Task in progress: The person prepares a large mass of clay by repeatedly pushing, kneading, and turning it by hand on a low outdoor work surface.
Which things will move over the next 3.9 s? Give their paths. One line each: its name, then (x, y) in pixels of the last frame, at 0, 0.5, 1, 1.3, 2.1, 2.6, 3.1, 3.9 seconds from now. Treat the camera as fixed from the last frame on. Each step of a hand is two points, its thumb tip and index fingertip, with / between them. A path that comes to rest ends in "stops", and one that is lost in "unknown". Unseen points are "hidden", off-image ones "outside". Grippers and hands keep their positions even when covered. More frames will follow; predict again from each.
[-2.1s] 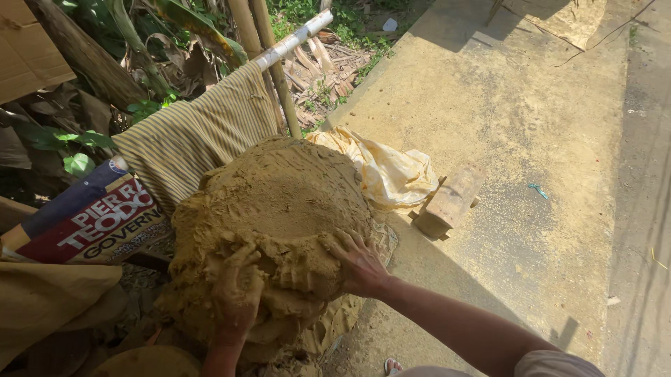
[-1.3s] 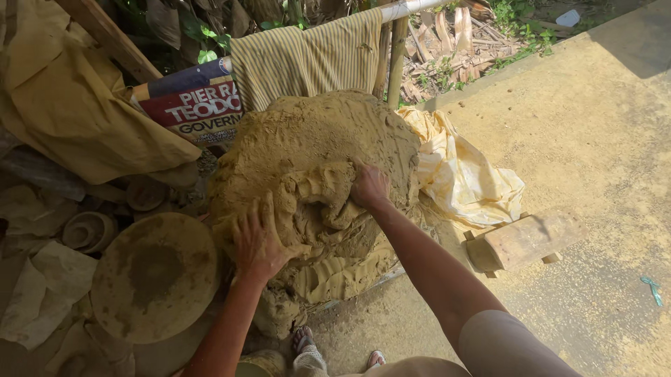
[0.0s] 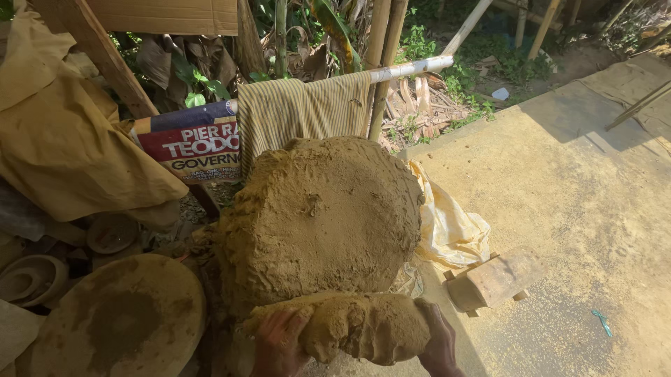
kneaded lump of brown clay: (351, 328) (337, 229) (313, 214) (328, 224) (325, 161) (320, 181) stops
left hand: (325, 334)/(307, 307) (304, 281)/(285, 261) (307, 247)/(280, 186) (303, 239)/(323, 213) (311, 174)/(304, 151) (303, 188)/(293, 165) (305, 186)/(288, 180) (293, 189)/(286, 176)
right hand: (398, 327)/(418, 299) (370, 178)/(352, 167) (342, 150)/(348, 113) (355, 268)/(355, 211) (342, 172)/(348, 155) (345, 201)/(362, 168) (333, 202)/(334, 194) (336, 166)/(341, 163)

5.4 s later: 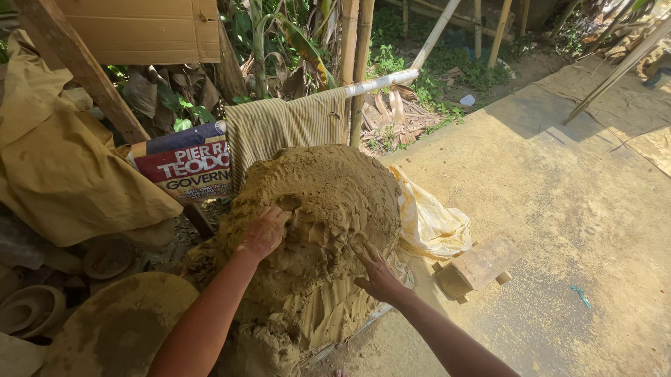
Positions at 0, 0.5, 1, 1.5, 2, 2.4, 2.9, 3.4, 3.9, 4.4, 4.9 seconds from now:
kneaded lump of brown clay: (315, 228) (309, 225) (309, 225) (309, 225) (309, 225) (309, 225) (309, 225) (309, 225) (309, 225) (309, 225) (302, 220)
left hand: (276, 231)/(285, 217) (286, 222)/(285, 199) (284, 227)/(275, 200) (286, 214)/(280, 210) (253, 228)/(251, 235) outside outside outside outside (289, 277)/(283, 259) (291, 234)/(278, 199)
right hand: (353, 281)/(355, 249) (371, 343)/(362, 311) outside/(405, 362) outside outside/(416, 371) outside outside outside outside (313, 167)/(312, 170) (315, 255)/(309, 190)

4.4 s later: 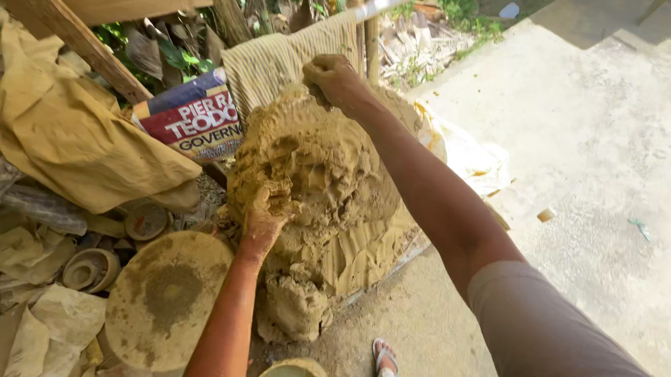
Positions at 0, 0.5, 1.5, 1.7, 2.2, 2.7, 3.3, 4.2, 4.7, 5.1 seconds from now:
kneaded lump of brown clay: (312, 168) (303, 134) (295, 123) (301, 159) (303, 142) (287, 88) (318, 148) (300, 84) (312, 161) (308, 156)
left hand: (289, 196)/(284, 181) (293, 159)/(275, 119) (283, 131)/(265, 109) (287, 201)/(278, 150) (311, 190)/(296, 132) (286, 110)/(273, 95) (315, 202)/(306, 136) (291, 110)/(284, 104) (311, 213)/(306, 182) (294, 168)/(292, 155)
right hand: (302, 69)/(304, 76) (319, 176)/(306, 105) (323, 120)/(317, 93) (343, 175)/(333, 153) (309, 191)/(310, 116) (294, 92)/(303, 78) (347, 195)/(341, 166) (304, 93)/(318, 74) (353, 179)/(350, 149) (343, 169)/(328, 127)

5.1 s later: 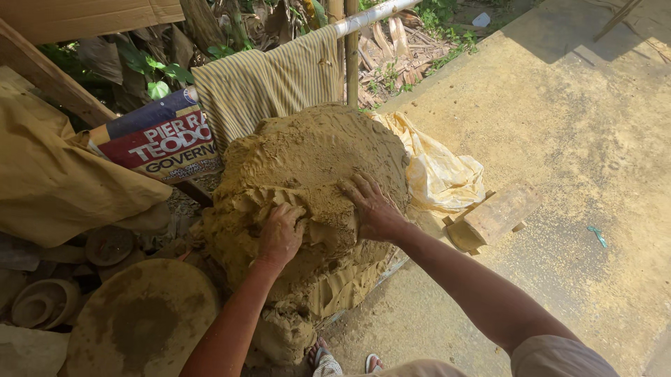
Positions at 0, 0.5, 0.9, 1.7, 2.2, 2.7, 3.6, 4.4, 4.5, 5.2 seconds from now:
kneaded lump of brown clay: (318, 217) (311, 217) (305, 197) (311, 188) (311, 179) (364, 268) (306, 207) (289, 181) (287, 170) (347, 229)
left hand: (301, 224)/(297, 209) (275, 212)/(266, 205) (250, 189)/(273, 162) (293, 215)/(256, 190) (275, 195)/(255, 167) (327, 282)/(311, 273) (310, 248)/(279, 185) (262, 197)/(252, 173) (254, 177)/(247, 153) (322, 262)/(294, 233)
right hand: (354, 225)/(337, 184) (354, 248)/(339, 185) (355, 167)/(342, 152) (349, 165)/(340, 148) (352, 154)/(341, 145) (419, 224)/(415, 214) (301, 151)/(302, 132) (314, 181)/(321, 140) (307, 159)/(316, 124) (389, 252)/(389, 218)

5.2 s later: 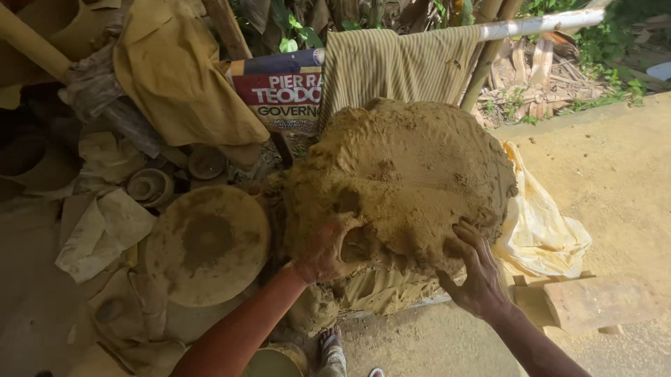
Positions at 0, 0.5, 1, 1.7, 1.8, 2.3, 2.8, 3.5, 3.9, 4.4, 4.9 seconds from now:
kneaded lump of brown clay: (404, 230) (415, 219) (425, 142) (428, 221) (423, 212) (412, 193) (408, 135) (399, 209) (387, 198) (414, 161) (373, 220)
left hand: (365, 252)/(352, 211) (391, 244)/(405, 212) (390, 148)/(392, 116) (392, 249)/(409, 190) (399, 260)/(419, 193) (398, 219)/(406, 170) (381, 146)/(379, 133) (380, 223)/(406, 184) (379, 190)/(364, 167) (390, 149)/(382, 152) (348, 205)/(355, 196)
right hand: (438, 272)/(453, 236) (415, 255)/(434, 209) (427, 145)/(444, 125) (440, 276)/(450, 234) (440, 270)/(466, 222) (409, 218)/(436, 164) (418, 138)/(428, 119) (408, 247)/(431, 181) (391, 217)/(412, 173) (442, 170)/(451, 141) (391, 276)/(409, 201)

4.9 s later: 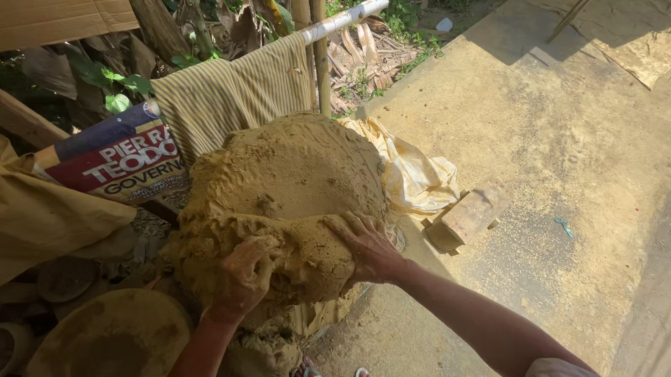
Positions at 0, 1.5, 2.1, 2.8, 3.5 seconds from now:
kneaded lump of brown clay: (299, 254) (288, 241) (288, 246) (290, 239) (330, 245)
left hand: (267, 253)/(269, 242) (212, 247)/(204, 233) (206, 258)/(201, 239) (215, 237)/(210, 223) (263, 252)/(260, 232)
right hand: (340, 297)/(324, 219) (323, 199)/(312, 200) (321, 211)/(316, 213) (393, 172)/(364, 139) (362, 252)/(350, 219)

